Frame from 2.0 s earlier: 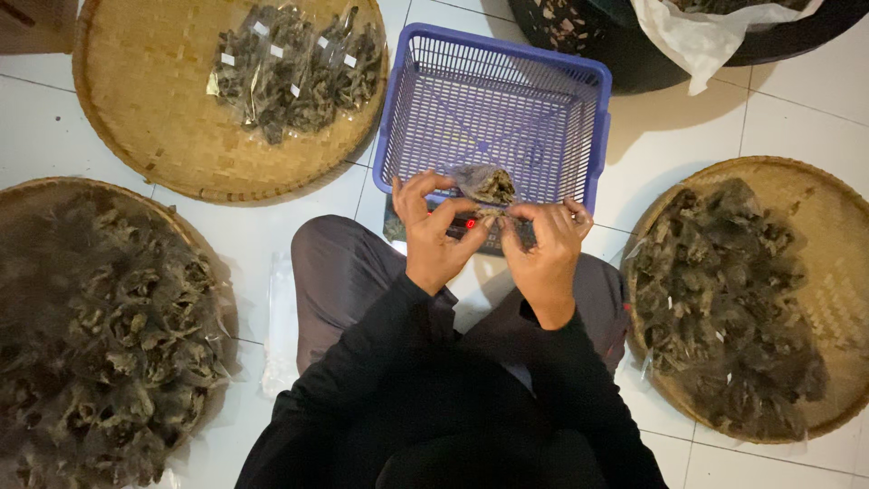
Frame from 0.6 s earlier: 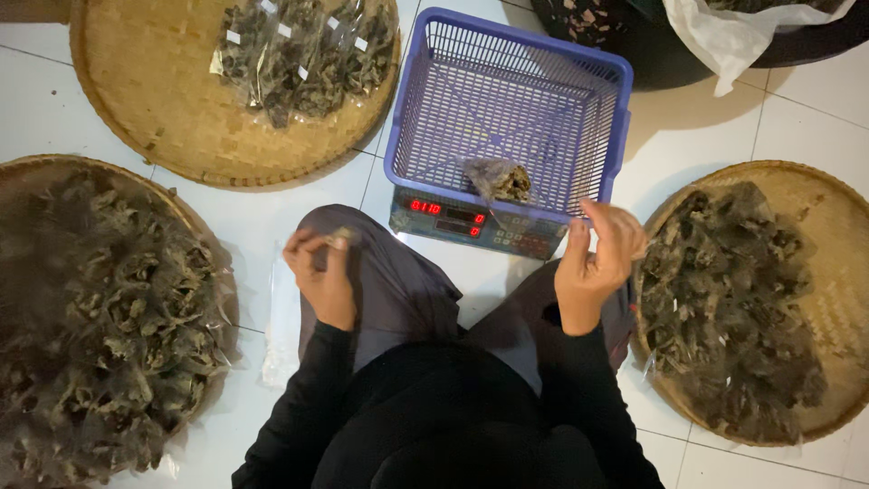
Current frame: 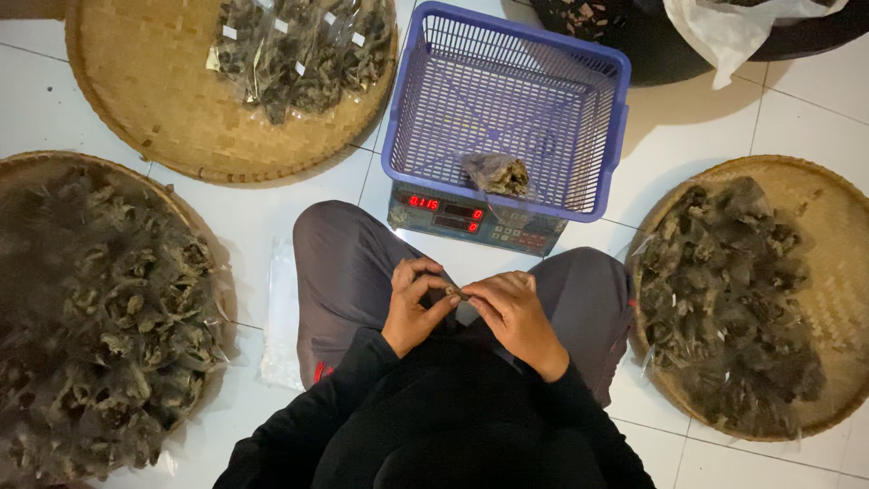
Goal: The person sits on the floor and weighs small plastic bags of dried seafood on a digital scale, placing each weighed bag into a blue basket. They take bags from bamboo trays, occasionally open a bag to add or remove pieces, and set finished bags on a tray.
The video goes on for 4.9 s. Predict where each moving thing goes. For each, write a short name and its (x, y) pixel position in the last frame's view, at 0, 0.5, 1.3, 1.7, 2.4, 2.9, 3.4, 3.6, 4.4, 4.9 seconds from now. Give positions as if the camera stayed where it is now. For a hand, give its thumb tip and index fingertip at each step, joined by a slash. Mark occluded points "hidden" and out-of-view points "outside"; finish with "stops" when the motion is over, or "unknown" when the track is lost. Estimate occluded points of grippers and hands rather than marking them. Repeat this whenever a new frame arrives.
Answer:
small clear bag of dried seafood: (498, 175) (498, 175) (502, 177) (530, 171) outside hidden hidden hidden hidden hidden
small clear bag of dried seafood: (273, 82) (273, 82) (273, 82) (273, 82) (273, 82) (273, 82) (273, 82) (280, 49) (331, 44) (497, 145)
small dried seafood piece: (456, 292) (498, 273) hidden hidden hidden hidden hidden hidden hidden hidden
left hand: (456, 300)/(449, 290) (437, 287)/(428, 258) (375, 231)/(364, 217) (372, 234)/(362, 221) (366, 234)/(356, 224) (341, 183)/(333, 174) (297, 41)/(294, 13) (296, 33)/(297, 10) (289, 11)/(280, 6) (500, 130)/(491, 126)
right hand: (468, 304)/(465, 288) (522, 270)/(521, 261) (525, 222)/(524, 205) (579, 174)/(584, 169) outside (815, 335)/(817, 342) (684, 298)/(690, 293) (627, 291)/(632, 286) (617, 280)/(620, 273) (621, 280)/(625, 273)

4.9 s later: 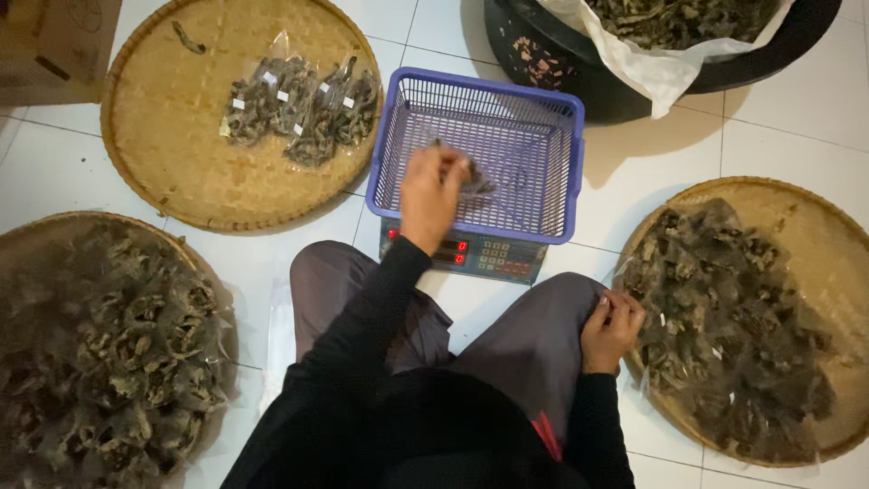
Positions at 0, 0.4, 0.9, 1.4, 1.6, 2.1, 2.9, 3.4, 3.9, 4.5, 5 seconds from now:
small clear bag of dried seafood: (464, 177) (478, 212) (481, 211) (481, 211) (481, 211) (481, 211) (481, 211) (481, 211) (481, 211) (481, 211) (534, 210)
left hand: (463, 162)/(456, 159) (510, 251)/(506, 224) (345, 228)/(332, 217) (314, 224)/(299, 215) (314, 227)/(300, 215) (315, 228)/(300, 216) (316, 228)/(301, 217) (313, 229)/(299, 219) (314, 228)/(301, 218) (319, 228)/(305, 217) (308, 234)/(297, 226)
right hand: (605, 300)/(608, 293) (605, 301)/(608, 293) (611, 302)/(613, 295) (595, 277)/(600, 268) (548, 255)/(552, 247) (481, 242)/(497, 237) (576, 263)/(584, 270) (575, 266)/(580, 274) (702, 102)/(703, 99) (518, 231)/(533, 203) (590, 207)/(587, 209)

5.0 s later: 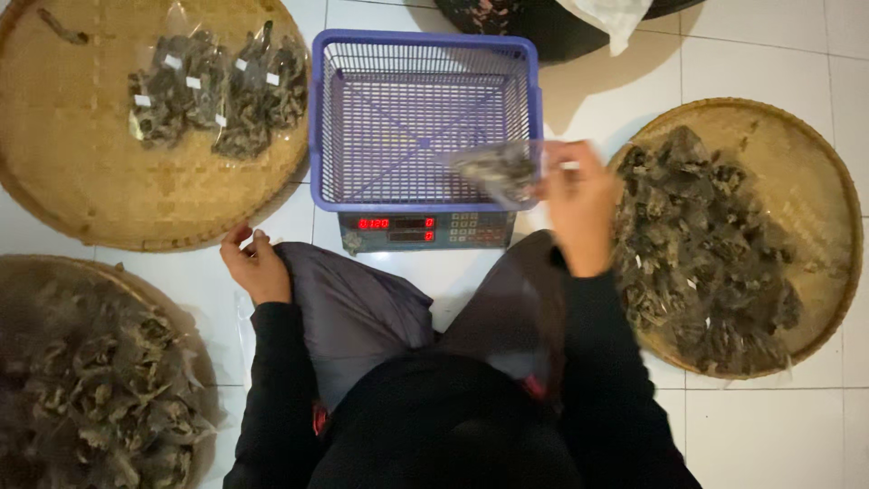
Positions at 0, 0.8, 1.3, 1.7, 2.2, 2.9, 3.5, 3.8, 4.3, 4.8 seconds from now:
small clear bag of dried seafood: (494, 171) (725, 159) hidden hidden hidden hidden hidden hidden hidden hidden
small clear bag of dried seafood: (242, 128) (242, 128) (242, 128) (246, 118) (215, 107) (377, 103) (437, 166) (435, 174) stops
left hand: (259, 232)/(244, 226) (258, 227)/(243, 220) (250, 121)/(230, 96) (229, 64)/(231, 53) (183, 105)/(180, 98) (361, 80)/(359, 72) (443, 208)/(456, 192) (454, 232)/(453, 211) (232, 220)/(216, 214) (245, 224)/(227, 220)
right hand: (552, 158)/(549, 161) (756, 132)/(769, 125) (656, 202)/(667, 199) (576, 218)/(578, 208) (568, 218)/(569, 210) (565, 210)/(566, 204) (566, 210)/(568, 205) (568, 210)/(569, 205) (581, 208)/(583, 200) (505, 188)/(508, 179)

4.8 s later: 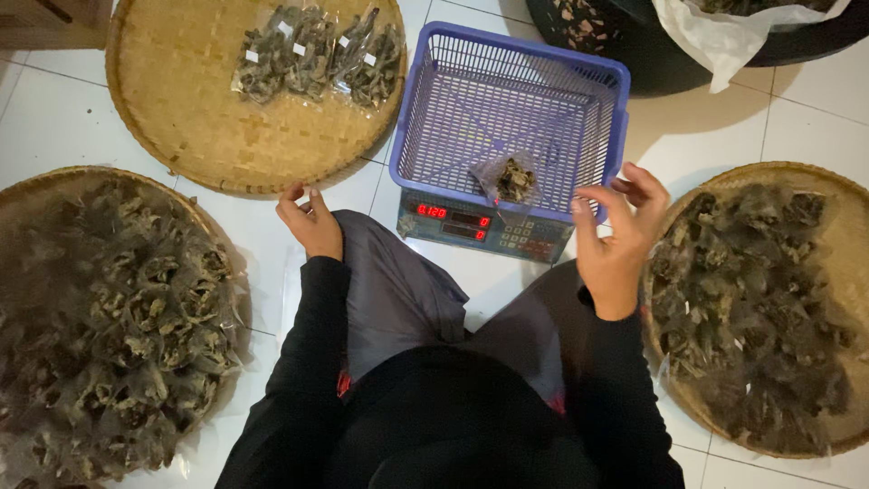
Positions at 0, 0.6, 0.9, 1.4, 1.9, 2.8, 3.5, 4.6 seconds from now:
dark dried seafood strip: hidden hidden hidden (532, 177) (547, 188) (742, 41) hidden hidden
left hand: (314, 190)/(299, 183) (319, 191)/(304, 182) (320, 192)/(305, 181) (320, 191)/(305, 182) (319, 193)/(304, 183) (320, 192)/(305, 182) (333, 193)/(321, 189) (340, 189)/(330, 186)
right hand: (578, 206)/(583, 198) (503, 182)/(510, 167) (504, 179)/(509, 170) (538, 185)/(546, 173) (565, 192)/(574, 179) (803, 29)/(801, 23) outside outside

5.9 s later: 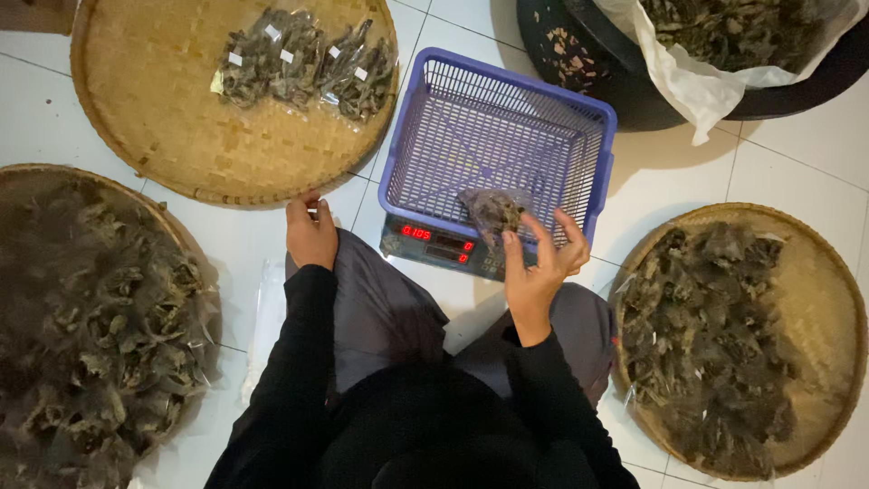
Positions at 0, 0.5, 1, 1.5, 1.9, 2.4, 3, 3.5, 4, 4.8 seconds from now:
small clear bag of dried seafood: (496, 213) (496, 213) (496, 213) (496, 213) (494, 213) (748, 221) (784, 312) (791, 312) hidden hidden
small clear bag of dried seafood: (240, 73) (240, 73) (240, 73) (240, 73) (240, 73) (240, 73) (240, 73) (240, 73) (240, 73) (237, 93)
left hand: (324, 202)/(317, 197) (323, 203)/(316, 197) (321, 202)/(314, 196) (321, 203)/(314, 197) (320, 203)/(314, 198) (313, 203)/(307, 197) (310, 200)/(302, 198) (318, 199)/(310, 195) (282, 98)/(269, 76) (273, 58)/(270, 48)
right hand: (506, 235)/(521, 221) (557, 258)/(563, 253) (555, 264)/(557, 252) (536, 246)/(524, 225) (526, 228)/(525, 224) (844, 268)/(839, 260) (817, 317)/(813, 323) (823, 314)/(834, 302) (594, 297)/(599, 289) (589, 298)/(594, 292)

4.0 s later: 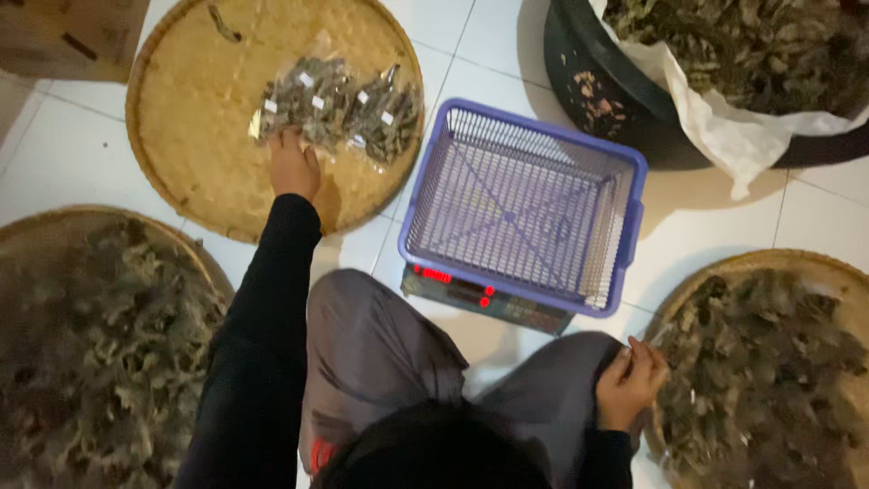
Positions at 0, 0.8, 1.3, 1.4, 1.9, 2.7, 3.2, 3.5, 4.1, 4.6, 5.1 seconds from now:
small clear bag of dried seafood: (276, 115) (270, 136) (280, 157) (306, 140) (495, 201) (503, 256) (504, 255) (504, 255) (504, 260) (788, 299) outside
left hand: (310, 142)/(298, 122) (304, 104)/(302, 95) (256, 109)/(244, 114) (264, 103)/(251, 105) (512, 174)/(493, 175) (545, 323)/(535, 310) (314, 233)/(316, 227) (350, 243)/(338, 234) (348, 248)/(337, 238) stops
right hand: (624, 349)/(629, 341) (619, 347)/(624, 342) (613, 339)/(616, 332) (612, 338)/(616, 333) (613, 340)/(615, 335) (613, 340)/(614, 336) (620, 343)/(622, 337) (620, 345)/(624, 338) (546, 308)/(540, 295) outside outside

